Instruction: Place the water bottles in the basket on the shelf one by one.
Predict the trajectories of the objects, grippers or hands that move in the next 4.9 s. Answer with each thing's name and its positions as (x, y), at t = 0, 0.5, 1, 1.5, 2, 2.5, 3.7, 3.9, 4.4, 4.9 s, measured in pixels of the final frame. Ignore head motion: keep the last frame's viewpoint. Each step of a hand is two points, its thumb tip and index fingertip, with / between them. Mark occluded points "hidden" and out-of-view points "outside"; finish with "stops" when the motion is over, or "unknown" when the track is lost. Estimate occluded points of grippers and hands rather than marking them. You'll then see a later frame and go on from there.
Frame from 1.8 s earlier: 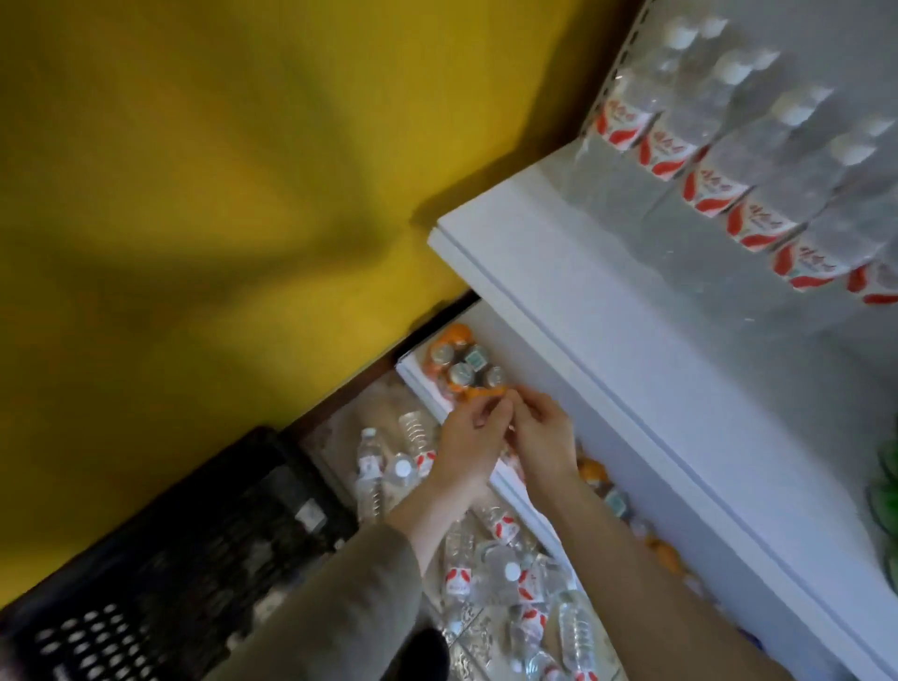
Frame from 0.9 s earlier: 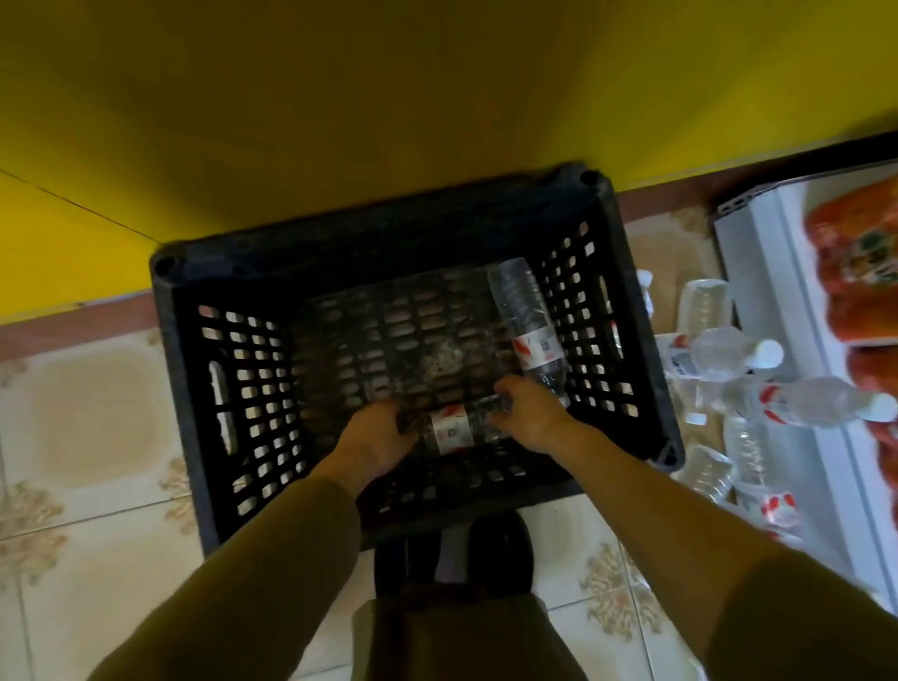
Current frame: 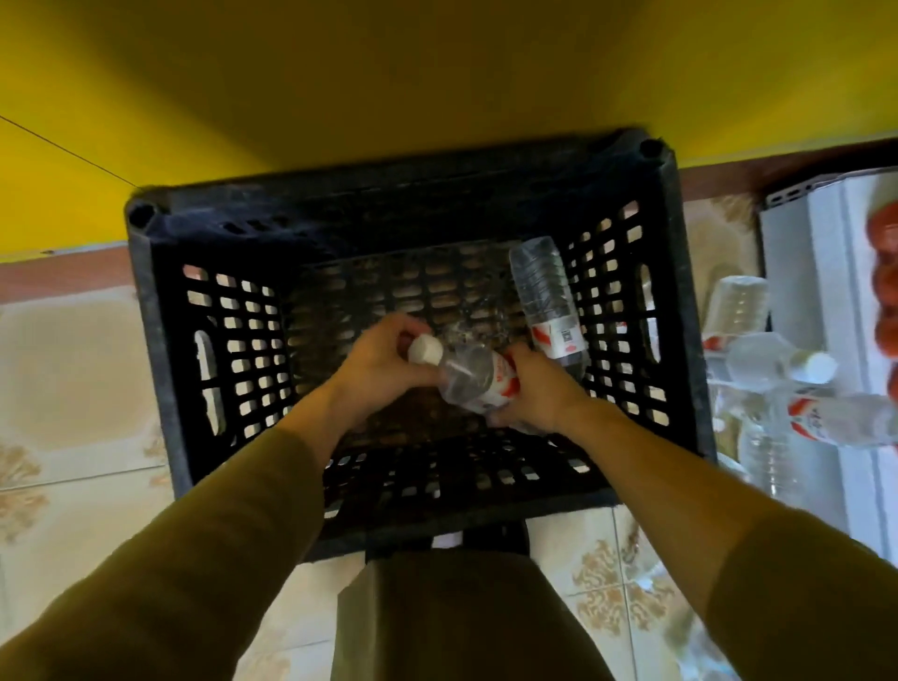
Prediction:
clear water bottle with red-and-white label: (474, 376) (621, 247) hidden hidden hidden hidden hidden hidden hidden hidden
left hand: (451, 371)/(433, 336) (548, 156)/(605, 207) unknown
right hand: (486, 420)/(494, 359) (574, 308)/(623, 285) unknown

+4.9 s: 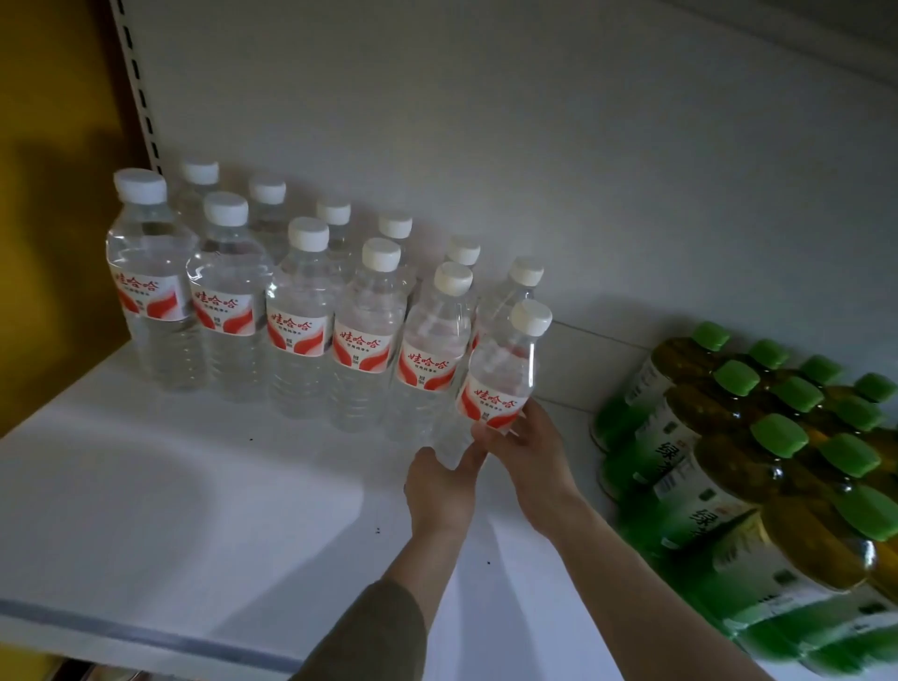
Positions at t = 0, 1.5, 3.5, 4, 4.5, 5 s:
clear water bottle with red-and-white label: (495, 389) (470, 385) stops
left hand: (480, 431)/(455, 444) (459, 432)/(464, 436) outside unknown
right hand: (472, 427)/(488, 391) (475, 421)/(491, 392) outside unknown

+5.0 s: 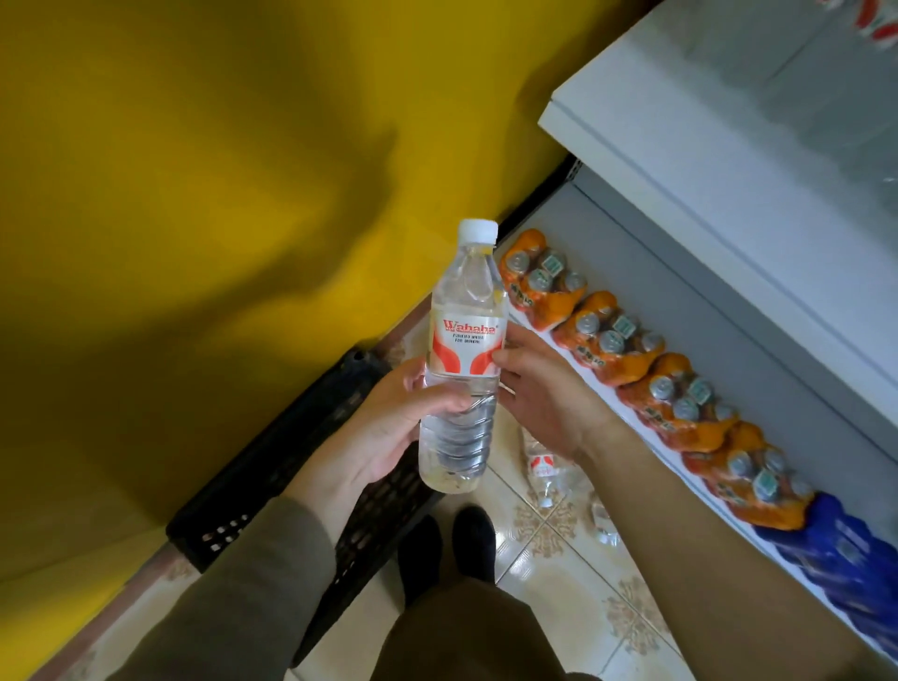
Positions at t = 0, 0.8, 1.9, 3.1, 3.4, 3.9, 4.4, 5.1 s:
clear water bottle with red-and-white label: (463, 358) (585, 304) (622, 290) (740, 34) (722, 25) (714, 18) (719, 8) (693, 18)
left hand: (478, 409)/(488, 370) (647, 304)/(589, 287) (704, 291)/(649, 265) (738, 31)/(721, 4) (714, 32)/outside (707, 33)/outside (707, 43)/(686, 7) (710, 45)/(683, 28)
right hand: (485, 361)/(468, 325) (606, 270)/(574, 270) (660, 293)/(635, 268) (730, 22)/outside (704, 18)/outside (702, 13)/outside (701, 10)/outside (709, 14)/(742, 6)

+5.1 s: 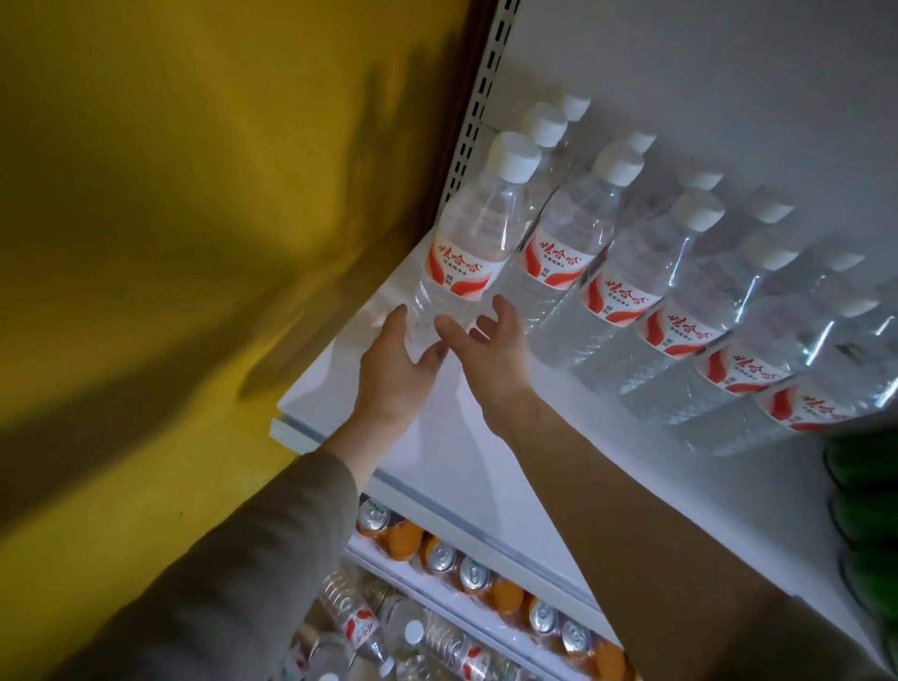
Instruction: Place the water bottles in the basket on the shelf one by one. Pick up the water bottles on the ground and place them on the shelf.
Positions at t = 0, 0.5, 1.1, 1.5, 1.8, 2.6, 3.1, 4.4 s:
clear water bottle with red-and-white label: hidden hidden outside (323, 679) outside outside outside outside
left hand: (454, 335)/(426, 306) (406, 663)/(409, 654) outside outside/(314, 641) outside/(319, 653) outside outside outside/(545, 619)
right hand: (439, 314)/(479, 287) (499, 662)/(496, 660) outside outside/(337, 628) outside/(331, 648) outside outside outside/(576, 673)

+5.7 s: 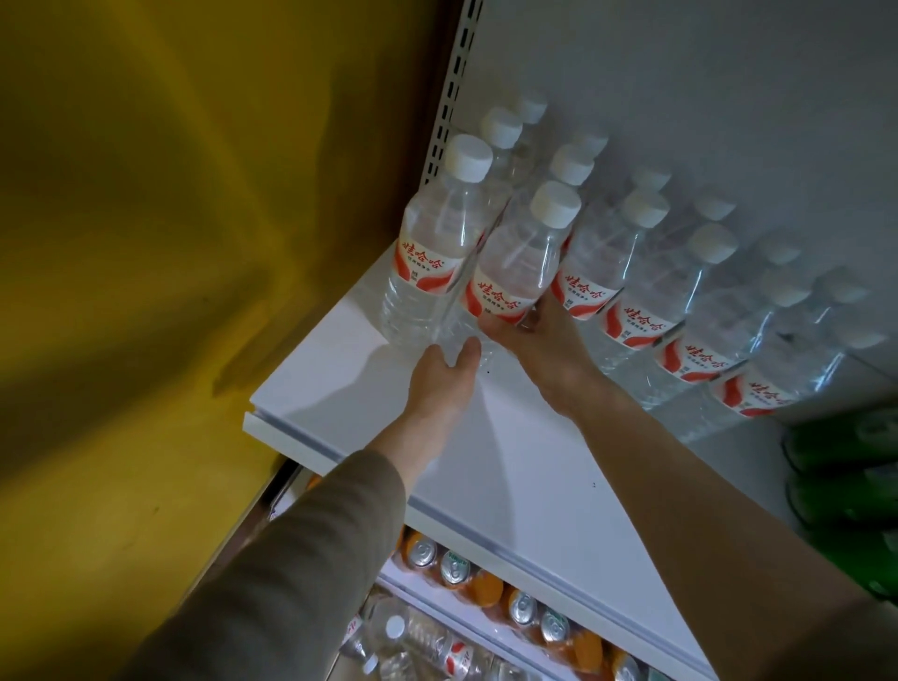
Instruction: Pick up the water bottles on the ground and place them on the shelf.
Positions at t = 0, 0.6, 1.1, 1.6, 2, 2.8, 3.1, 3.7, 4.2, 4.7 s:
clear water bottle with red-and-white label: (511, 278) (490, 283) stops
clear water bottle with red-and-white label: outside outside outside (267, 659) (272, 653) outside outside (270, 664) (399, 585) (553, 377)
left hand: (476, 332)/(453, 339) (325, 509)/(333, 508) (261, 673)/(256, 678) (292, 660)/outside (295, 668)/(260, 664) outside/(282, 674) outside outside outside/(391, 611) (576, 452)/(528, 403)
right hand: (474, 322)/(498, 276) (392, 502)/(409, 474) (302, 680)/(311, 666) (309, 655)/(305, 673) (307, 650)/(294, 679) outside outside/(261, 671) (306, 630)/(277, 634) outside/(385, 641) (532, 442)/(562, 383)

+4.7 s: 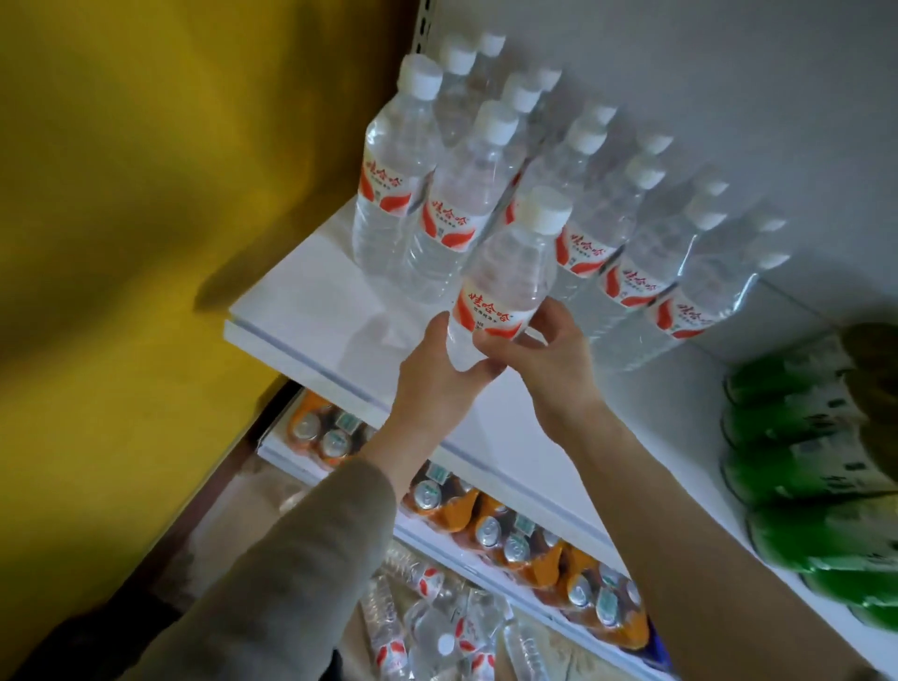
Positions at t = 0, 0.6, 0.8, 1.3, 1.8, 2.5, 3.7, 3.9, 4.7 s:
clear water bottle with red-and-white label: (501, 292) (523, 256) (525, 255) (524, 244) (503, 253) stops
clear water bottle with red-and-white label: (435, 635) (435, 635) (435, 635) (435, 635) (435, 635) (435, 635) (445, 631) (458, 630) (428, 613)
left hand: (512, 348)/(477, 313) (492, 297)/(475, 297) (493, 300)/(473, 305) (500, 291)/(477, 268) (489, 291)/(477, 275) (394, 462)/(413, 464) (436, 663)/(423, 601) outside/(433, 590) (443, 589)/(468, 587)
right hand: (473, 337)/(505, 293) (495, 293)/(518, 256) (494, 285)/(517, 248) (502, 278)/(517, 254) (499, 273)/(519, 252) (495, 468)/(487, 471) (461, 643)/(466, 617) (471, 639)/(479, 625) (474, 601)/(447, 586)

